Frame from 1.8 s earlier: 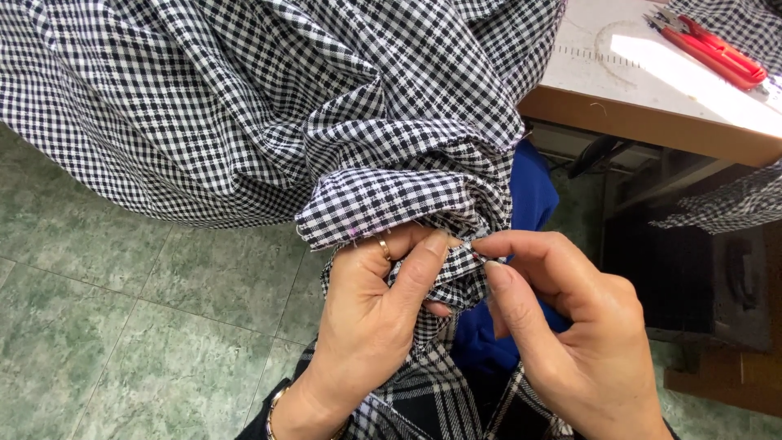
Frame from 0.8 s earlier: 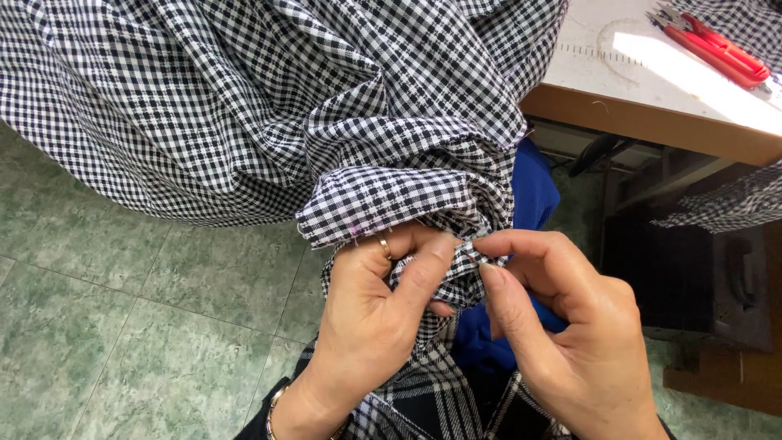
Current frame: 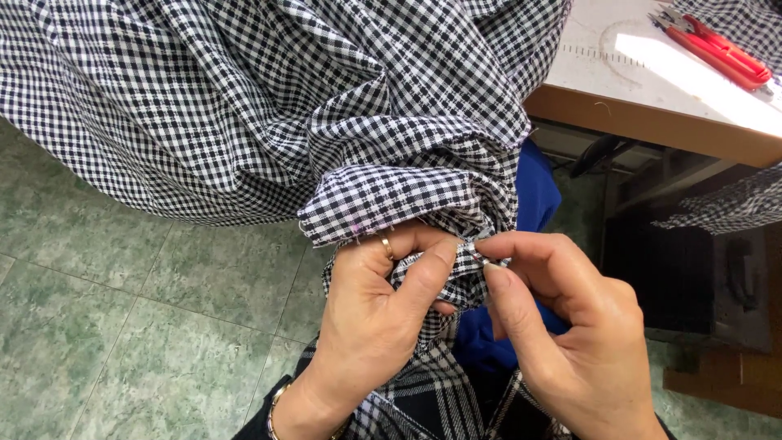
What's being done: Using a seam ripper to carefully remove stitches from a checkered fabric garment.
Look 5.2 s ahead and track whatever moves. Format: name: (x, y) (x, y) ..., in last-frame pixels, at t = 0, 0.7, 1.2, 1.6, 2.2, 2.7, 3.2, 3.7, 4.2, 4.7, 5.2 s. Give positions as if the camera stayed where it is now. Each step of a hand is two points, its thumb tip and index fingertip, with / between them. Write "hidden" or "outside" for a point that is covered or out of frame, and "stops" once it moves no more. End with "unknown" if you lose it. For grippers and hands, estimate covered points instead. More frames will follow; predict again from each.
blue-handled seam ripper: (487, 260) (496, 256) (499, 259) (503, 262) (500, 261) (500, 260) (497, 268) (494, 264) (501, 260) (502, 268) (495, 264)
left hand: (451, 248)/(466, 258) (450, 248)/(471, 247) (445, 252)/(467, 242) (446, 256)/(470, 247) stops
right hand: (494, 274)/(482, 254) (504, 268)/(488, 246) (506, 273)/(493, 248) (509, 277)/(495, 253) (502, 275)/(493, 252) (508, 269)/(493, 250) (503, 284)/(490, 254) (499, 277)/(486, 253) (515, 266)/(496, 250) (508, 282)/(494, 256) (500, 279)/(489, 253)

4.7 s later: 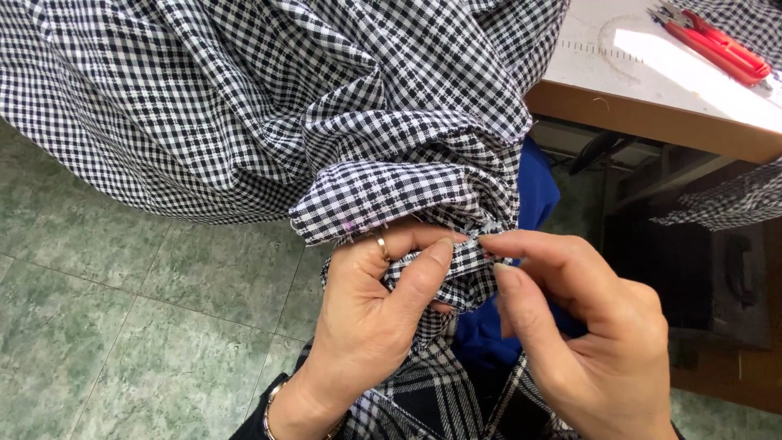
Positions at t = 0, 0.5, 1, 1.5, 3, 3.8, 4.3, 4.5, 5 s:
blue-handled seam ripper: (499, 259) (492, 255) (491, 253) (497, 260) (496, 262) (491, 258) (535, 249) (560, 290) (550, 294)
left hand: (447, 249)/(468, 244) (446, 248)/(465, 240) (448, 248)/(471, 246) (450, 253)/(470, 244) (454, 250)/(472, 247) (450, 249)/(471, 248) (453, 252)/(473, 250) (458, 254)/(476, 254) (463, 272)/(484, 256)
right hand: (504, 272)/(491, 247) (497, 270)/(486, 244) (499, 262)/(488, 245) (503, 276)/(491, 249) (501, 276)/(493, 252) (493, 270)/(491, 251) (544, 247)/(542, 236) (494, 273)/(508, 246) (491, 266)/(509, 267)

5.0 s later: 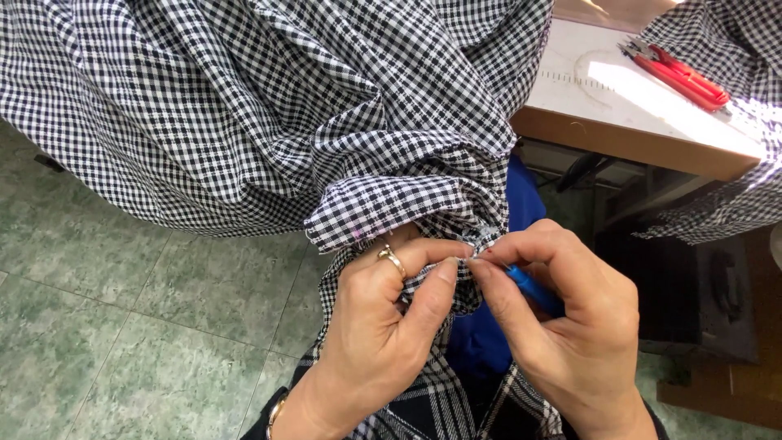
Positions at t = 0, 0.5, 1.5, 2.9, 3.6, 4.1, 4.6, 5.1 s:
blue-handled seam ripper: (529, 286) (630, 233) (555, 267) hidden (492, 268) (490, 267) (487, 261) (484, 260)
wisp of pale loose thread: hidden hidden hidden (532, 232) (494, 309) stops
left hand: (451, 265)/(470, 253) (447, 257)/(461, 267) (454, 264)/(463, 253) (449, 261)/(450, 251) (447, 257)/(463, 255) (451, 254)/(462, 256) (449, 250)/(457, 254) (445, 250)/(458, 252)
right hand: (477, 262)/(492, 263) (588, 199)/(605, 216) (480, 260)/(477, 254) (623, 200)/(568, 169) (495, 287)/(483, 257) (494, 287)/(481, 255) (486, 278)/(472, 252) (489, 276)/(471, 253)

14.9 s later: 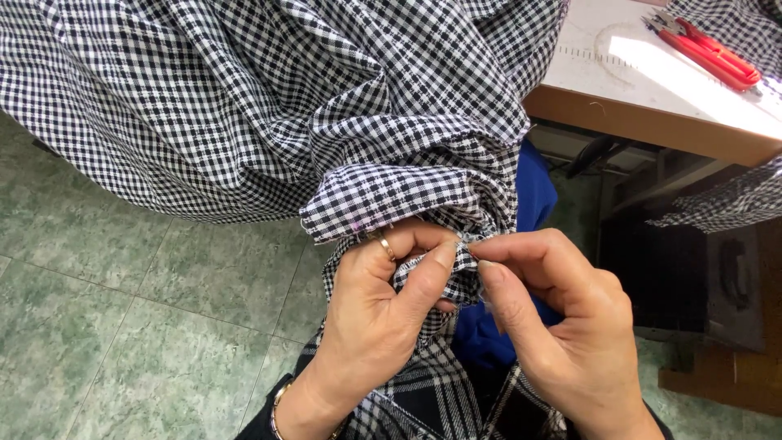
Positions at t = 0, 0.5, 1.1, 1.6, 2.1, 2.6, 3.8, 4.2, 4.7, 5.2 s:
black-and-white checkered garment: (353, 123) (352, 118) (353, 113) (353, 115) (355, 117) (358, 120) (358, 120) (357, 117) (361, 113) (374, 104)
blue-handled seam ripper: (484, 260) (580, 282) (518, 264) (499, 267) (496, 269) (491, 274) (485, 262) (525, 269) (580, 278) (640, 287)
wisp of pale loose thread: (486, 302) (504, 296) (531, 288) hidden hidden hidden (513, 298) (525, 285) (540, 267) (546, 260)
left hand: (450, 253)/(463, 249) (483, 277)/(481, 254) (459, 245)/(451, 258) (454, 246)/(441, 274) (453, 248)/(441, 279) (458, 250)/(441, 281) (458, 257)/(443, 263) (459, 261)/(464, 247) (461, 248)/(455, 243) (496, 252)/(505, 234)
right hand: (489, 273)/(478, 257) (517, 274)/(504, 237) (542, 258)/(499, 261) (512, 267)/(496, 272) (514, 265)/(500, 277) (507, 273)/(497, 277) (499, 262)/(461, 244) (483, 244)/(471, 249) (570, 203)/(532, 187) (560, 273)/(565, 264)

